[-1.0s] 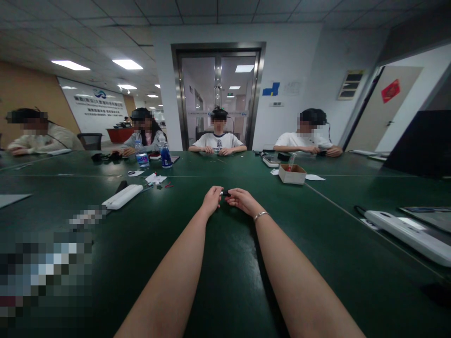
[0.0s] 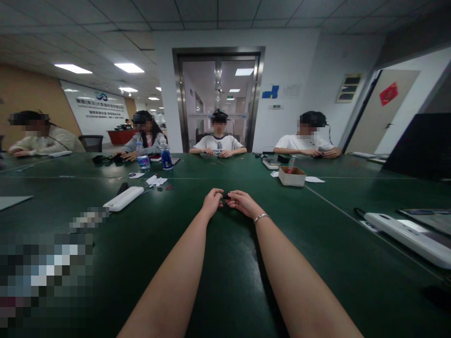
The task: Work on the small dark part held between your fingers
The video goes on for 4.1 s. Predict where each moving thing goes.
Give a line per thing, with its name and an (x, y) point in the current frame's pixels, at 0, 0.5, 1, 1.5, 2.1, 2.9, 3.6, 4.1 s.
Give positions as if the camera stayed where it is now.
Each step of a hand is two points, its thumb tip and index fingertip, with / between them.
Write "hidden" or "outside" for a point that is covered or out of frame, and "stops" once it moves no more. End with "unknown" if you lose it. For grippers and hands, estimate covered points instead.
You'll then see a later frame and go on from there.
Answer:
right hand: (227, 195)/(229, 194) (228, 194)/(230, 193) (226, 191)/(226, 193) (224, 196)/(226, 189) (225, 193)/(227, 191) (225, 198)/(226, 193) (216, 208)/(220, 204) (218, 200)/(219, 198)

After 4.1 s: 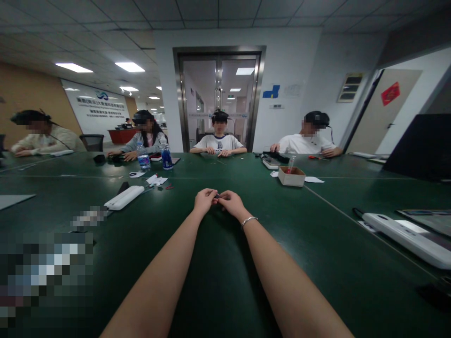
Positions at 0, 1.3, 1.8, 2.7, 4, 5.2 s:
small black part with silver metal piece: (217, 196) (223, 195) (222, 196) (221, 195) (161, 206) hidden
small black part with silver metal piece: (431, 294) (431, 294) (431, 294) (431, 294) hidden (274, 217)
left hand: (217, 191)/(217, 192) (220, 191)/(220, 197) (220, 191)/(219, 198) (219, 190)/(218, 198) (172, 209)/(165, 208) unknown
right hand: (217, 199)/(219, 198) (223, 193)/(224, 192) (223, 194)/(224, 192) (223, 195)/(223, 193) (297, 240)/(295, 233) (271, 222)/(274, 220)

